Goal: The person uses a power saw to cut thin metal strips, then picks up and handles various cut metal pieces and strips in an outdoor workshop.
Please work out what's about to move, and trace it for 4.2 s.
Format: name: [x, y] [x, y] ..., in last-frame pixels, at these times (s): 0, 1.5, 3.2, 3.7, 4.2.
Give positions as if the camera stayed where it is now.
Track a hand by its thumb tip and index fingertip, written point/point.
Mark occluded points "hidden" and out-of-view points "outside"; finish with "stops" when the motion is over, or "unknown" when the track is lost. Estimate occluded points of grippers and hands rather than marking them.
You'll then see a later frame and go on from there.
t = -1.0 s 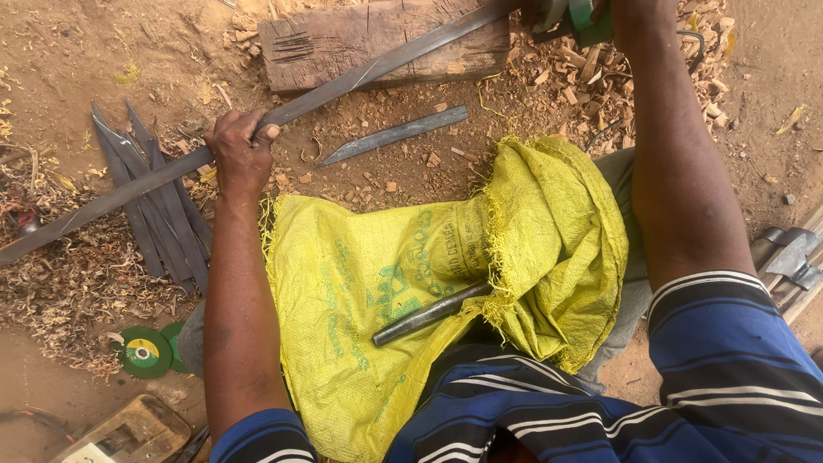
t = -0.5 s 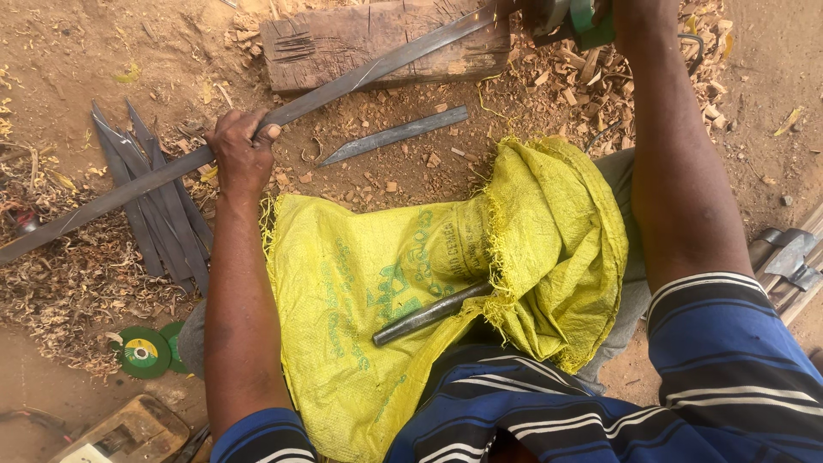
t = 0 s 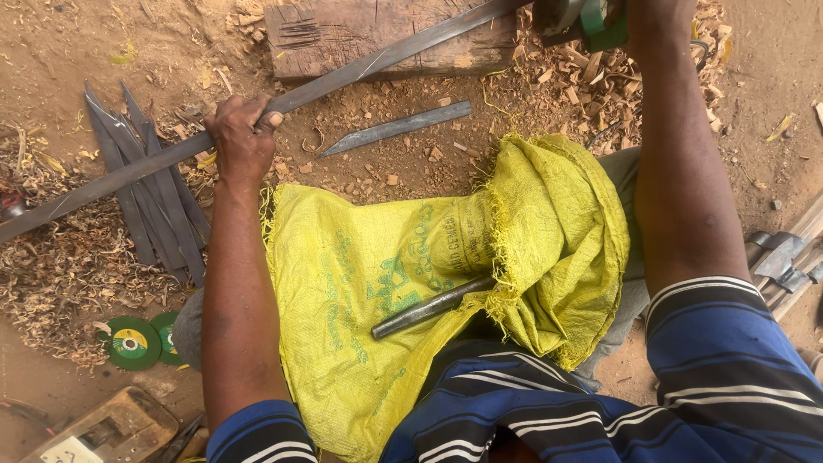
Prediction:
long dark metal strip: [264, 112] [209, 206] [403, 353] [432, 298] [445, 189]
green handheld power saw: [585, 21] outside hidden hidden [685, 23]
left hand: [277, 115]/[267, 98] [278, 129]/[270, 124] outside [434, 438]/[406, 436] [456, 406]/[437, 407]

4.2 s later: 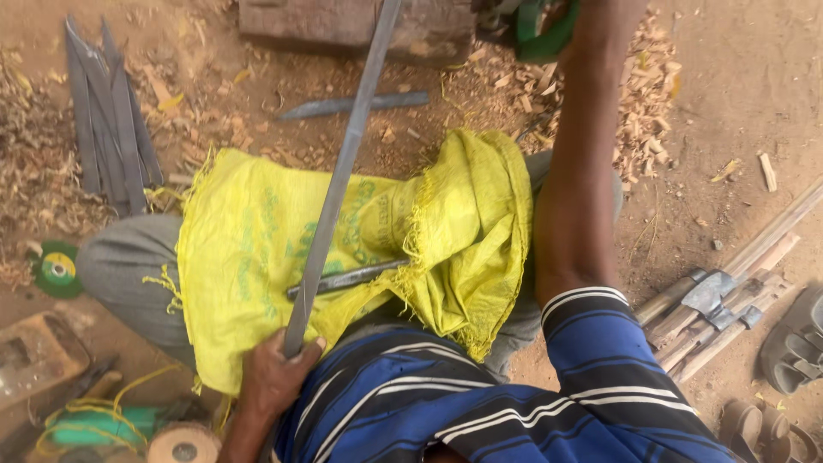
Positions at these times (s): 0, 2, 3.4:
long dark metal strip: [352, 141] [403, 188] [419, 175]
green handheld power saw: [540, 26] [522, 36] [529, 8]
left hand: [321, 345]/[305, 348] [333, 347]/[324, 358] [345, 351]/[337, 359]

